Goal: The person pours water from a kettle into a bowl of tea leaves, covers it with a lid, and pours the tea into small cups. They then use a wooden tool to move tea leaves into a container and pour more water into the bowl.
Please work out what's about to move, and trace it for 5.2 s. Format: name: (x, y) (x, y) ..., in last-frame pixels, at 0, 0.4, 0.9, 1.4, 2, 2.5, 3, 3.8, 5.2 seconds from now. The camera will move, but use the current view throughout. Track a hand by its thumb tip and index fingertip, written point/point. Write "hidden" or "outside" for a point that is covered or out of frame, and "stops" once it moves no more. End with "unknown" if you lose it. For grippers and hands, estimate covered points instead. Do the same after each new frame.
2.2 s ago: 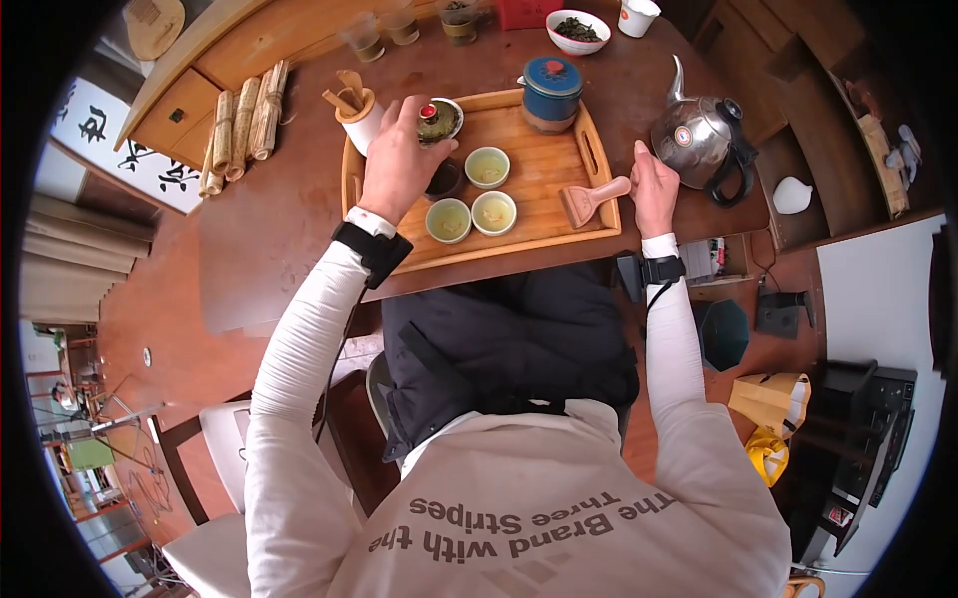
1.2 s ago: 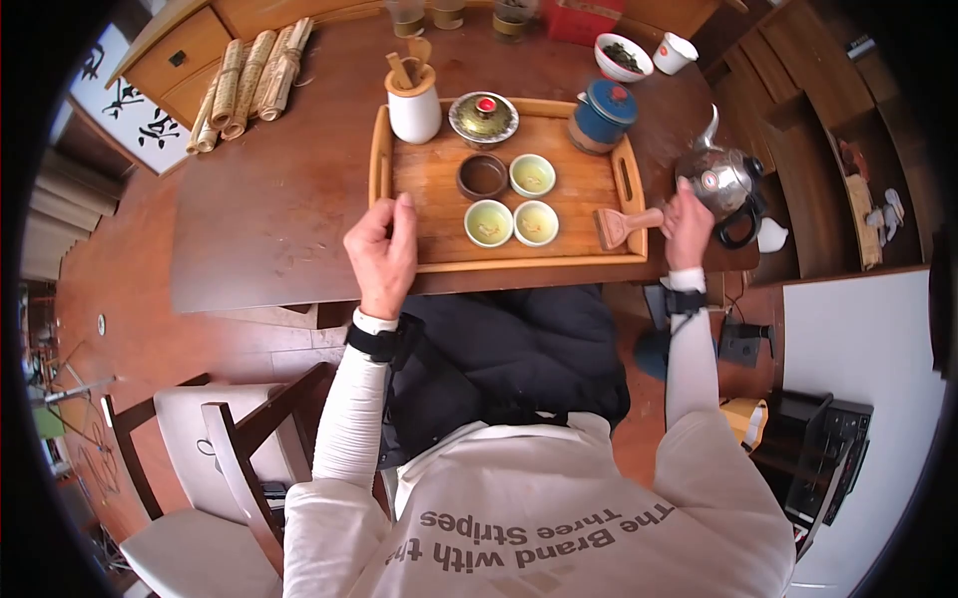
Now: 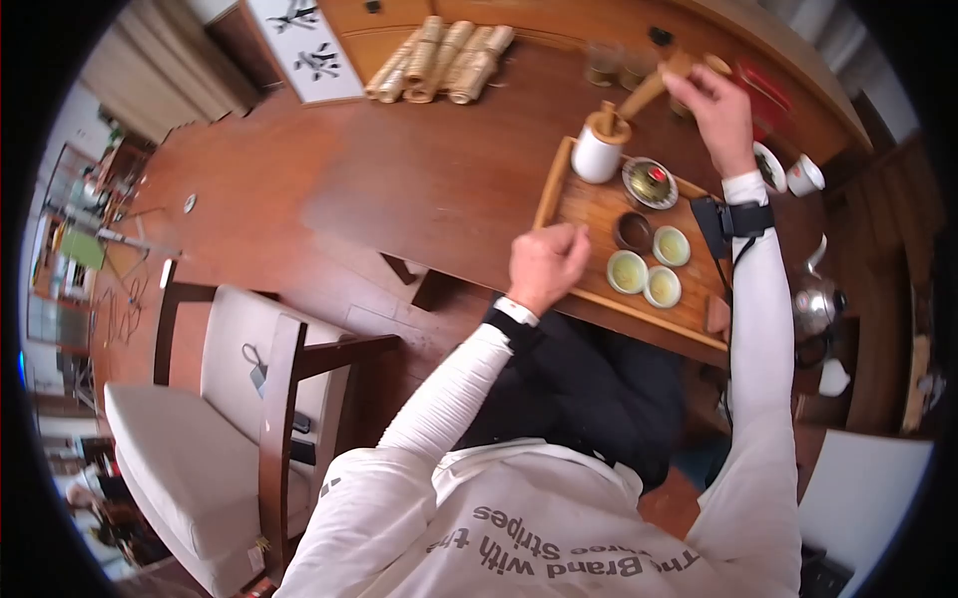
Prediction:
bamboo tea tongs: (650, 90) (747, 220) (743, 312) (707, 300) (690, 307) (686, 306) (682, 306) (674, 254) (688, 302)
pale green teacup: (663, 287) (663, 287) (663, 287) (663, 287) (663, 287) (662, 286) (662, 287) (645, 231) (667, 283)
left hand: (585, 228)/(567, 250) (648, 228)/(647, 225) (705, 375)/(706, 358) (552, 160)/(569, 183) (555, 174)/(570, 195) (560, 178)/(572, 198) (560, 179)/(574, 198) stops
right hand: (669, 80)/(673, 76) (775, 193)/(759, 175) (713, 325)/(710, 304) (712, 316)/(705, 301) (710, 326)/(707, 311) (705, 317)/(698, 298) (711, 313)/(701, 306) (697, 264)/(693, 249) (707, 316)/(706, 307)

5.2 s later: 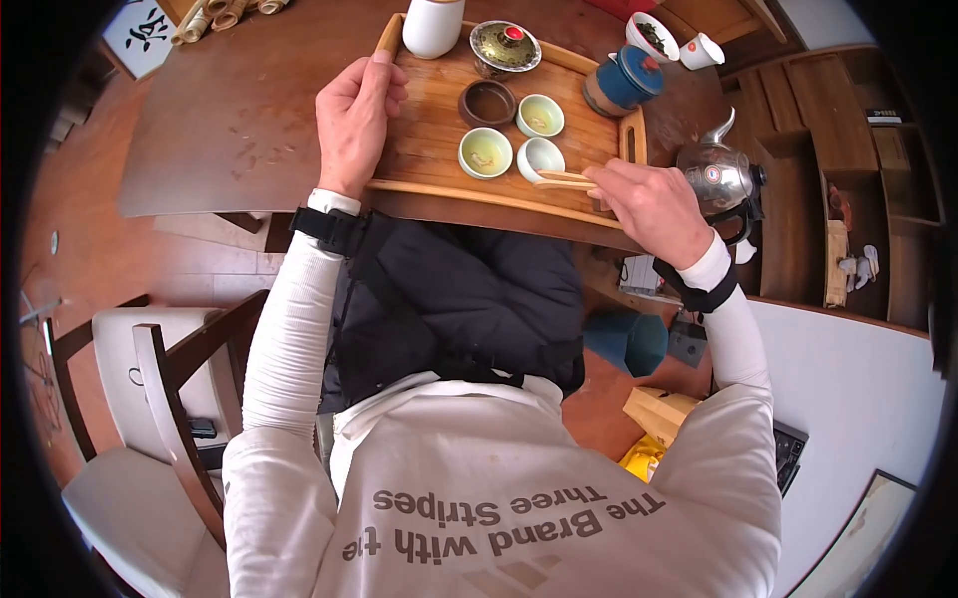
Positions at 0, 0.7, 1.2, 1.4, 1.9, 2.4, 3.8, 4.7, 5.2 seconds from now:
bamboo tea tongs: (573, 179) (580, 136) (571, 133) (584, 129) (532, 106) (550, 94) (523, 171) (517, 175) (512, 173)
pale green teacup: (540, 117) (540, 117) (542, 115) (554, 110) (487, 91) (506, 75) (550, 114) stops
right hand: (601, 194)/(598, 182) (608, 149)/(603, 134) (597, 144)/(592, 130) (611, 143)/(607, 131) (560, 118)/(554, 102) (565, 119)/(543, 114) (574, 178)/(547, 162) (576, 184)/(540, 161) (564, 182)/(534, 162)

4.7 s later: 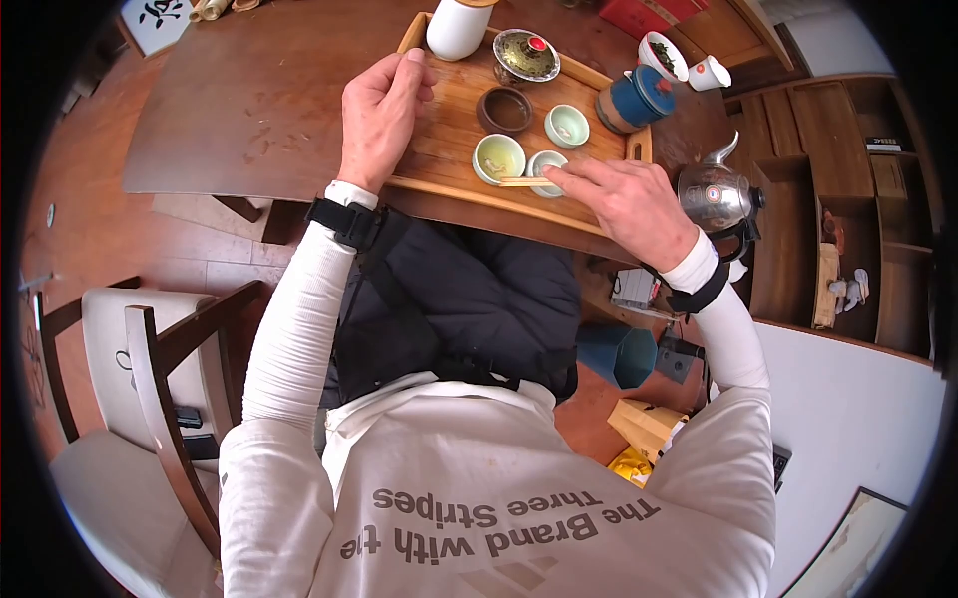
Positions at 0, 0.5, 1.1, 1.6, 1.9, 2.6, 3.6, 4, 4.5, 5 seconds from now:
bamboo tea tongs: (533, 182) (528, 180) (541, 129) (563, 107) (574, 109) (526, 184) outside outside outside outside
pale green teacup: (498, 158) (501, 158) (498, 110) (521, 87) (531, 90) (497, 160) stops
left hand: (419, 54)/(430, 82) (419, 54)/(432, 81) (420, 52)/(431, 81) (420, 53)/(431, 81) (419, 53)/(431, 81) (423, 51)/(432, 82) (424, 53)/(436, 84) (425, 53)/(435, 84) (426, 55)/(435, 88) (497, 117)/(466, 73)
right hand: (589, 195)/(556, 171) (577, 193)/(550, 171) (574, 148)/(554, 122) (583, 130)/(561, 117) (594, 135)/(568, 123) (575, 198)/(553, 175) outside outside (676, 71)/(672, 63) (698, 132)/(699, 126)

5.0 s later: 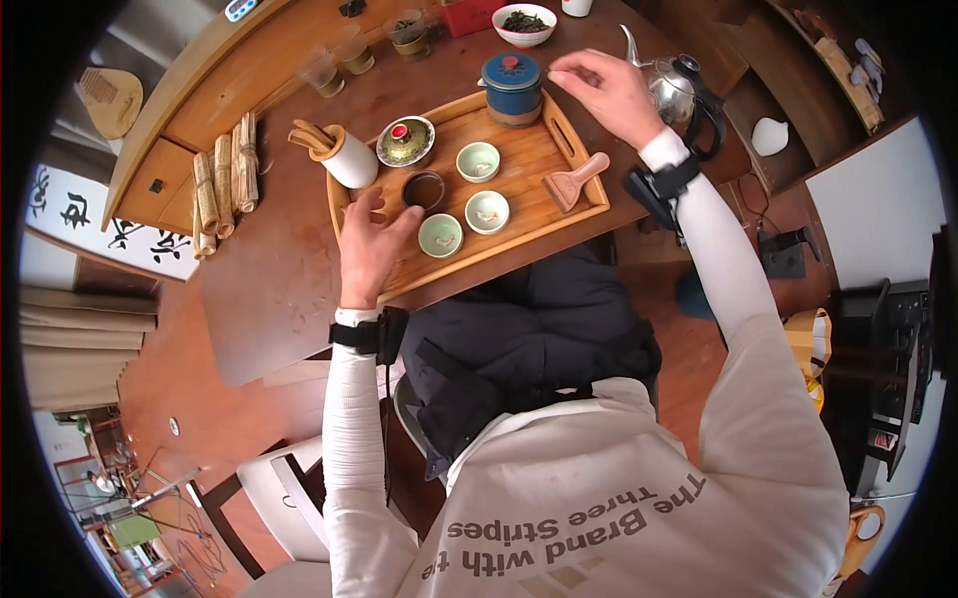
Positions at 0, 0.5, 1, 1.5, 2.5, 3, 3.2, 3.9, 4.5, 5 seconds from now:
dark brown clay cup: (424, 191) (421, 188) (405, 184) (575, 75) (690, 81) (595, 21) (475, 83) (424, 190) stops
left hand: (412, 208)/(376, 192) (443, 199)/(412, 176) (429, 191)/(397, 171) (599, 83)/(566, 59) (681, 62)/(710, 56) (624, 44)/(581, 5) (523, 93)/(477, 74) (448, 199)/(405, 179) (392, 156)/(376, 145) (399, 131)/(393, 132)
right hand: (557, 75)/(557, 67) (716, 73)/(720, 65) (716, 92)/(710, 86) (724, 100)/(717, 91) (723, 106)/(714, 100) (720, 103)/(710, 98) (714, 96)/(704, 94) (721, 88)/(701, 90) (725, 97)/(701, 115) (754, 69)/(736, 109)

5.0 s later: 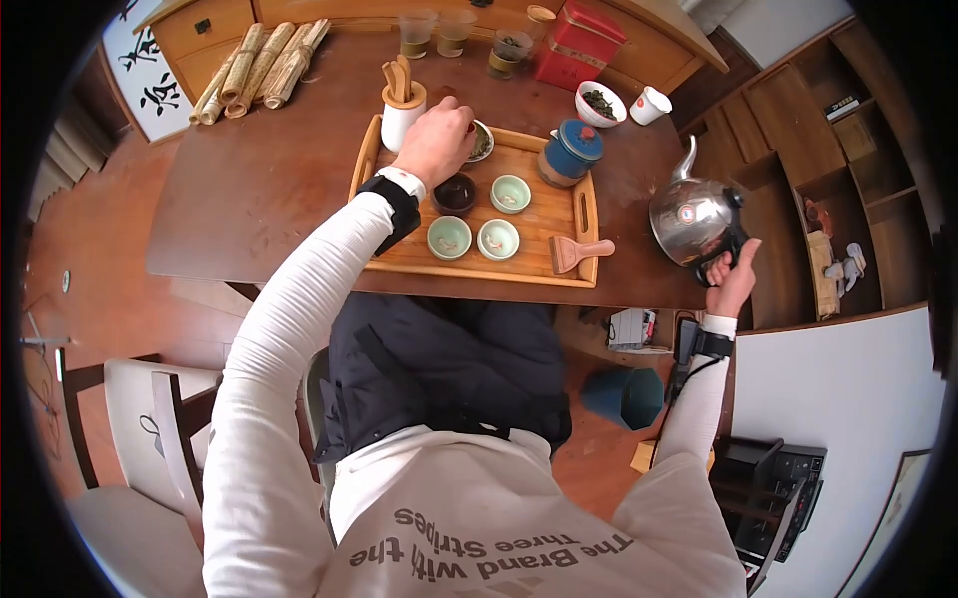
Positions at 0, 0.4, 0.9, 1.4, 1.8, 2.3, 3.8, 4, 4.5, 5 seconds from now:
steel gooseneck kettle: (695, 220) (688, 169) (594, 159) (585, 141) (582, 138) (584, 140) (677, 241) stops
patterned gaiwan lid with red knob: (470, 138) (420, 130) (395, 203) (394, 202) (395, 201) (395, 201) (402, 188) (465, 142) (473, 138) (475, 137)
left hand: (472, 128)/(464, 126) (405, 131)/(403, 129) (383, 212)/(377, 196) (382, 213)/(377, 194) (385, 213)/(376, 199) (385, 213)/(376, 199) (400, 191)/(397, 178) (461, 140)/(459, 130) (474, 134)/(476, 122) (482, 143)/(483, 116)
right hand: (760, 238)/(729, 259) (786, 172)/(758, 205) (641, 92)/(661, 144) (596, 70)/(650, 121) (584, 68)/(644, 112) (596, 69)/(653, 118) (720, 262)/(699, 269) (723, 270)/(701, 270) (730, 269)/(723, 260) (585, 134)/(594, 124)

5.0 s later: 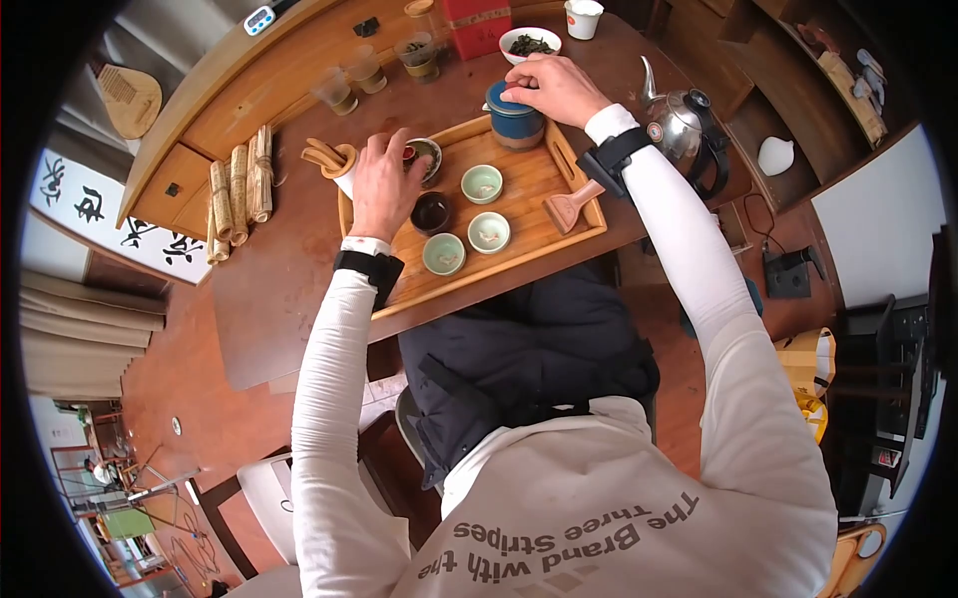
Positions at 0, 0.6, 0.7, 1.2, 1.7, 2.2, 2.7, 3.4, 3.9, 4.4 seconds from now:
patterned gaiwan lid with red knob: (416, 157) (413, 159) (415, 158) (421, 132) (494, 81) hidden hidden hidden hidden hidden
patterned gaiwan bowl: (425, 161) (423, 161) (423, 161) (427, 138) (492, 88) (525, 75) (514, 74) (499, 74) stops
blue teapot lid with red knob: (512, 97) (541, 203) (542, 213) stops
left hand: (422, 160)/(408, 138) (437, 180)/(406, 156) (436, 179)/(405, 155) (444, 147)/(411, 131) (493, 103)/(491, 69) (521, 87)/(540, 81) (539, 98)/(540, 93) stops
right hand: (507, 91)/(513, 76) (535, 204)/(547, 194) (540, 218)/(548, 208) (630, 155)/(636, 169) (622, 172)/(628, 188) (623, 173)/(629, 190) (620, 173)/(625, 188) (617, 172)/(618, 183) stops

